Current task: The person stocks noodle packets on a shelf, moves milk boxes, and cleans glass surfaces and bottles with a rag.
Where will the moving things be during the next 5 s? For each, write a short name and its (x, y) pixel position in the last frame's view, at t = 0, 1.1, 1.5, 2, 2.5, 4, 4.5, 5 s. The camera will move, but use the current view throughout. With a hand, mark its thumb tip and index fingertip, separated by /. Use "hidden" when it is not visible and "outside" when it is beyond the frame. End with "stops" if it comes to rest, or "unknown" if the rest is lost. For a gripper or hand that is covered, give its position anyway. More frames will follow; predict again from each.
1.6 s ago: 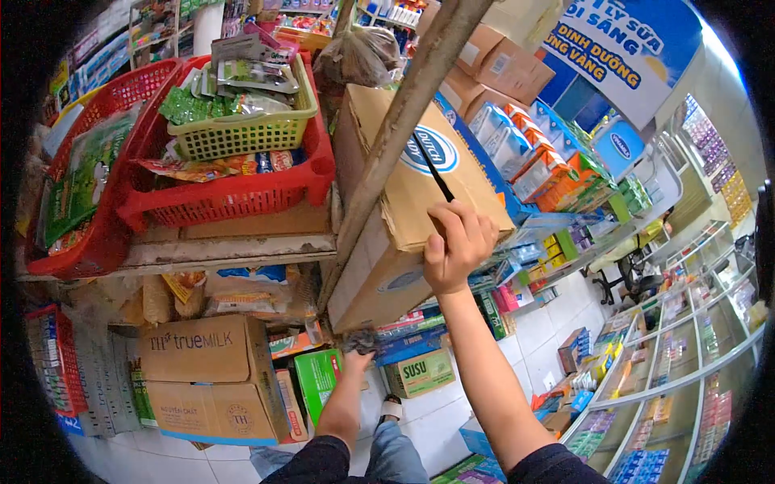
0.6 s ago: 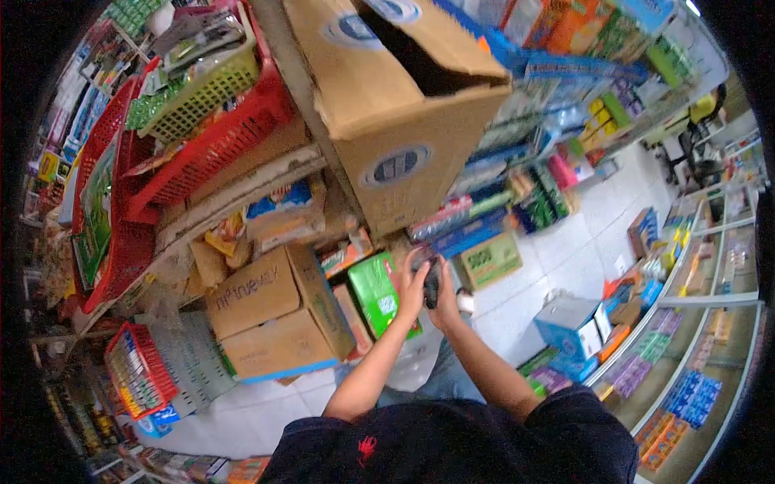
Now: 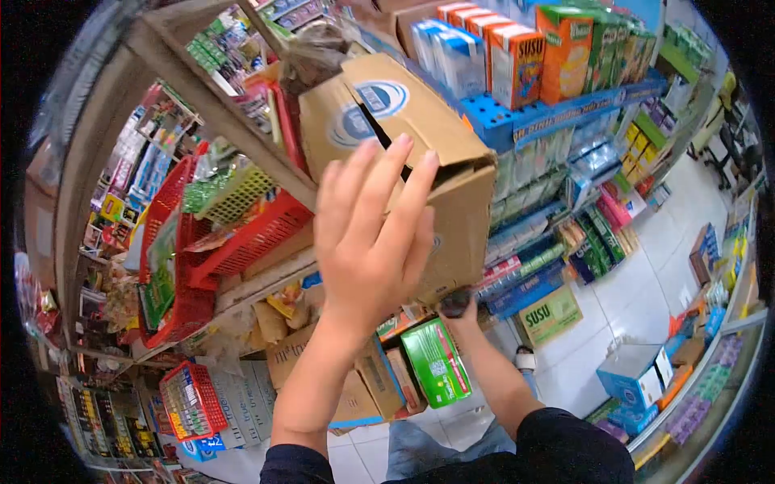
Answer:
dark grey cleaning rag: (455, 302) (345, 72) (377, 123) (354, 77) (340, 178) (562, 128) (652, 94) (648, 99)
left hand: (422, 213)/(420, 170) (421, 213)/(408, 189) (423, 217)/(413, 196) (422, 218)/(407, 195) (433, 232)/(420, 206) (523, 136)/(499, 121) (512, 133)/(496, 116) (513, 128)/(500, 114)
right hand: (473, 291)/(456, 288) (355, 74)/(358, 69) (389, 135)/(395, 117) (333, 81)/(345, 69) (339, 189)/(344, 158) (572, 140)/(588, 121) (657, 95)/(664, 90) (641, 101)/(651, 94)

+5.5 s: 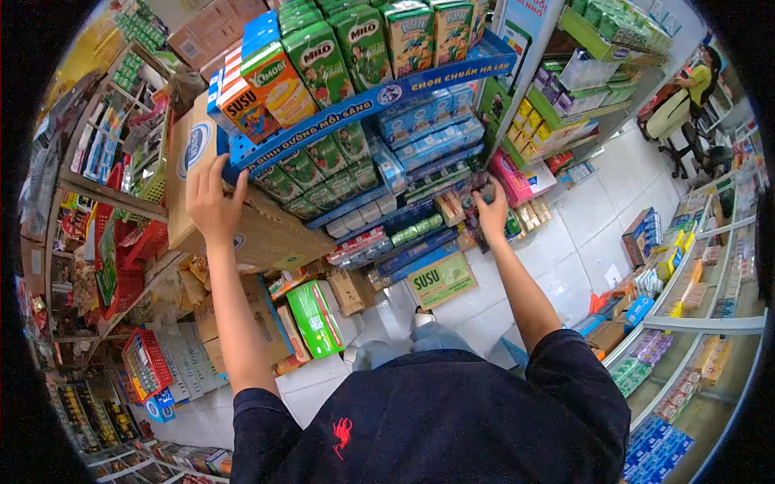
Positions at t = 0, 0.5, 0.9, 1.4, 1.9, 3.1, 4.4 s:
dark grey cleaning rag: (480, 191) (471, 167) (406, 202) (319, 248) (339, 356) (350, 437) (252, 338)
left hand: (243, 172)/(223, 156) (342, 243)/(335, 220) (336, 243)/(325, 219) (327, 255)/(321, 244) (327, 349)/(333, 338) (351, 441)/(350, 431) (254, 347)/(253, 340)
right hand: (476, 191)/(491, 176) (466, 160)/(481, 156) (404, 189)/(419, 183) (329, 252)/(328, 241) (337, 356)/(340, 335) (373, 443)/(368, 408) (242, 340)/(239, 321)

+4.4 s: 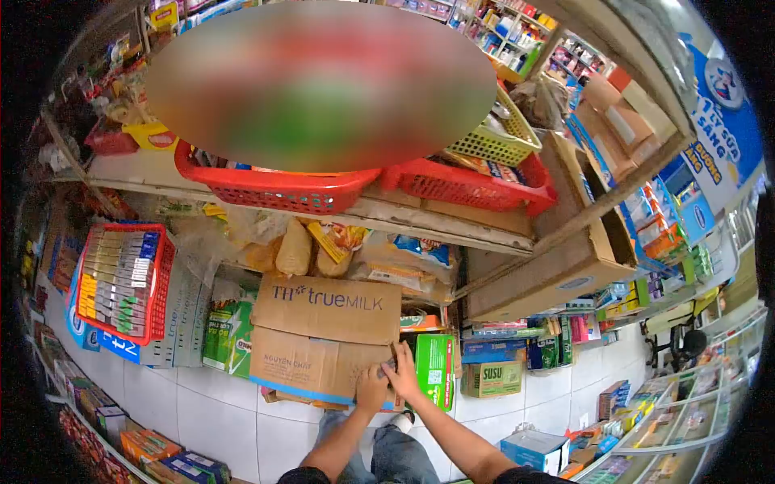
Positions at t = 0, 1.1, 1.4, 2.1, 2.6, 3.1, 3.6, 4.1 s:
dark grey cleaning rag: (387, 368) (370, 377) (366, 330) (362, 339) (240, 425) outside hidden hidden
left hand: (384, 379)/(387, 371) (361, 379)/(361, 371) (366, 327)/(374, 312) (378, 324)/(378, 318) (236, 430)/(223, 418) outside unknown
right hand: (384, 367)/(396, 343) (395, 353)/(398, 341) (395, 351)/(403, 340) (387, 351)/(399, 339) (359, 409)/(352, 394) outside unknown

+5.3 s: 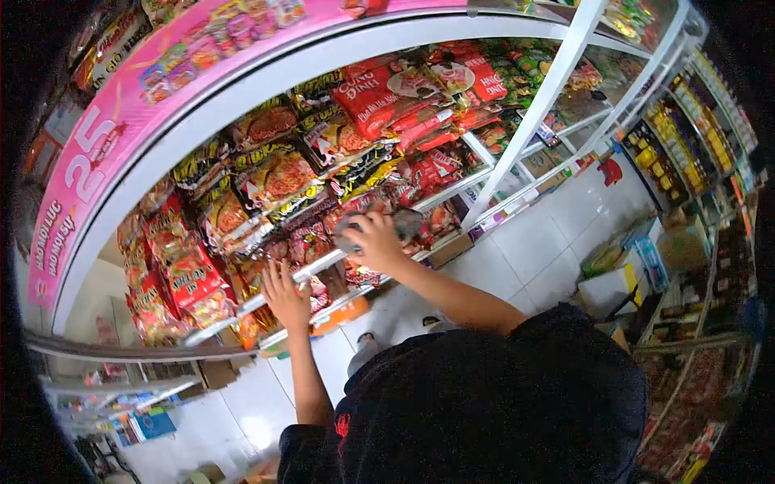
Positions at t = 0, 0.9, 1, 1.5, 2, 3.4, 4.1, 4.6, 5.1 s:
dark grey cleaning rag: (378, 230) (420, 196) (440, 178) (468, 158) (458, 156) (437, 177) (364, 225) (273, 253) (287, 224)
left hand: (306, 281)/(281, 260) (303, 285)/(282, 260) (304, 284)/(283, 259) (301, 285)/(282, 260) (302, 284)/(280, 261) (303, 283)/(281, 261) (370, 236)/(356, 213) (291, 256)/(272, 253) (244, 297)/(210, 253)
right hand: (361, 249)/(353, 227) (428, 203)/(418, 190) (438, 193)/(431, 180) (448, 174)/(449, 159) (448, 171)/(438, 158) (446, 183)/(436, 174) (369, 226)/(353, 205) (400, 223)/(392, 204) (309, 224)/(306, 179)

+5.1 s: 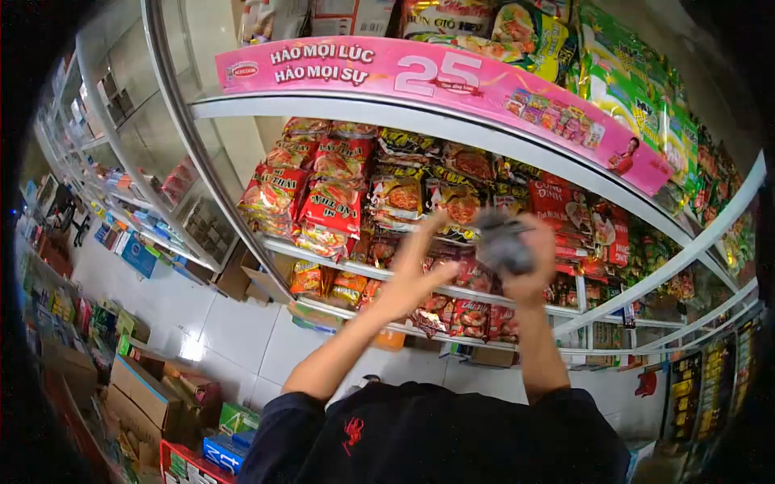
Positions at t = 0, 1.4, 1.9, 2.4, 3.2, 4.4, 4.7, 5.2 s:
dark grey cleaning rag: (504, 243) (340, 5) (340, 5) (340, 5) (340, 5) (447, 48) (242, 80) (246, 67)

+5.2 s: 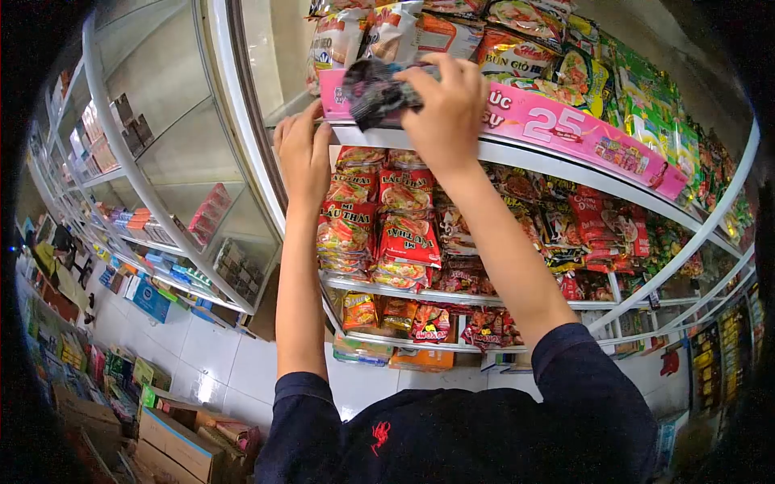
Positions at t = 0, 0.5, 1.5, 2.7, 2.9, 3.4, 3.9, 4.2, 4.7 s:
dark grey cleaning rag: (380, 92) (577, 131) (643, 172) outside outside outside outside outside outside
left hand: (324, 126)/(319, 104) (327, 119)/(315, 105) (321, 119)/(310, 102) outside unknown
right hand: (408, 100)/(400, 76) (582, 150)/(596, 136) (648, 190)/(658, 187) outside outside outside outside outside outside

